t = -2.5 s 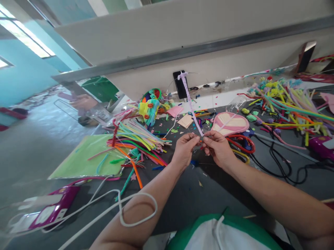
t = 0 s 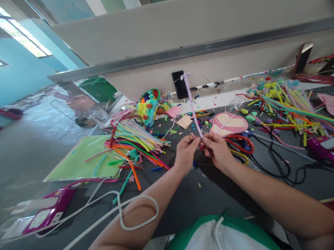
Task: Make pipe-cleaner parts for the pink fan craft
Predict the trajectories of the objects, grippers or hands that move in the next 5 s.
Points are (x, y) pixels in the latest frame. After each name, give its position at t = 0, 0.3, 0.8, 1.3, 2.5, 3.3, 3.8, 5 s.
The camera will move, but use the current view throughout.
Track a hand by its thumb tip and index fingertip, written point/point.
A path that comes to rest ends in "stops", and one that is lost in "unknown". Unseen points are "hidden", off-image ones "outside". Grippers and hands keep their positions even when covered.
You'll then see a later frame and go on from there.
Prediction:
wire fan frame with lilac pipe-cleaner spine: (192, 106) (191, 105) (190, 108) (187, 108) (188, 107) (186, 104) (186, 106) (181, 104)

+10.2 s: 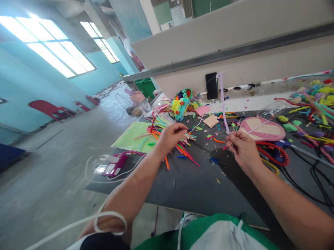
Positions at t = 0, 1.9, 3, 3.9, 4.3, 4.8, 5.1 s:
wire fan frame with lilac pipe-cleaner spine: (223, 104) (208, 116) (217, 106) (215, 108) (217, 108) (210, 110) (209, 111)
right hand: (230, 135)/(232, 136) (220, 142)/(222, 144) (226, 139)/(227, 141) (224, 139)/(226, 141) (224, 141)/(225, 142) stops

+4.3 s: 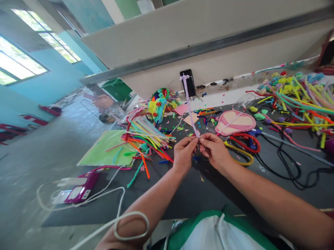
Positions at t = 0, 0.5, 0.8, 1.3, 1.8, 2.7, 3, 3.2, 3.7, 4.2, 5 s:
wire fan frame with lilac pipe-cleaner spine: (189, 106) (182, 109) (181, 110) (181, 111) (187, 109) (190, 118) (184, 112) (180, 112) (188, 105) (179, 112) (180, 107)
lilac pipe cleaner: hidden hidden (175, 185) (177, 179) (174, 191) (179, 85) (250, 87) (224, 70) (181, 188) (202, 155) (166, 160)
left hand: (197, 140)/(197, 140) (195, 138)/(194, 145) (197, 140)/(193, 142) (197, 141)/(193, 143) (196, 146)/(196, 147) (197, 132)/(201, 135) (178, 137)/(185, 135) (192, 140)/(197, 137) (197, 154)/(196, 159) (205, 161)/(200, 167) (197, 143)/(195, 143)
right hand: (200, 140)/(202, 140) (198, 141)/(200, 142) (198, 141)/(200, 141) (199, 140)/(200, 143) (200, 137)/(202, 141) (199, 141)/(202, 144) (200, 141)/(201, 146) (197, 145)/(199, 148) (201, 139)/(204, 144) stops

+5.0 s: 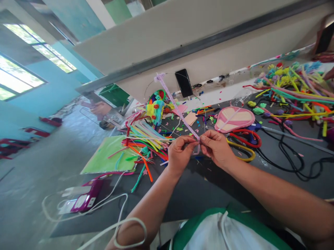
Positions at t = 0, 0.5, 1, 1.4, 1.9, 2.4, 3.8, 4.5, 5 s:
wire fan frame with lilac pipe-cleaner spine: (176, 108) (180, 112) (173, 112) (174, 111) (179, 110) (184, 106) (175, 119) (177, 115) (176, 115)
lilac pipe cleaner: (167, 162) (166, 162) (166, 161) (167, 161) (164, 158) (165, 156) stops
right hand: (201, 136)/(204, 141) (201, 136)/(205, 141) (199, 137)/(200, 135) (200, 138)/(201, 137) (199, 136)/(200, 139) (201, 136)/(201, 138) (196, 141)/(198, 144) (196, 140)/(195, 142) (195, 141)/(196, 141)

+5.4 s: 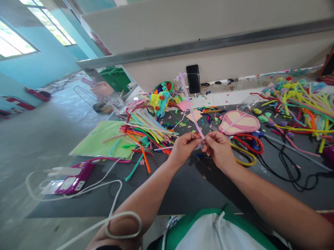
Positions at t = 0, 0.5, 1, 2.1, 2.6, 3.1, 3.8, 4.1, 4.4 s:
wire fan frame with lilac pipe-cleaner spine: (190, 107) (193, 107) (190, 111) (188, 119) (193, 116) (187, 115) (183, 114) stops
right hand: (206, 137)/(207, 139) (207, 136)/(207, 139) (206, 137)/(207, 140) (202, 140)/(205, 142) (205, 136)/(207, 138) (204, 138)/(204, 140) (200, 141)/(203, 142) (202, 140)/(202, 135) (202, 139)/(204, 139)

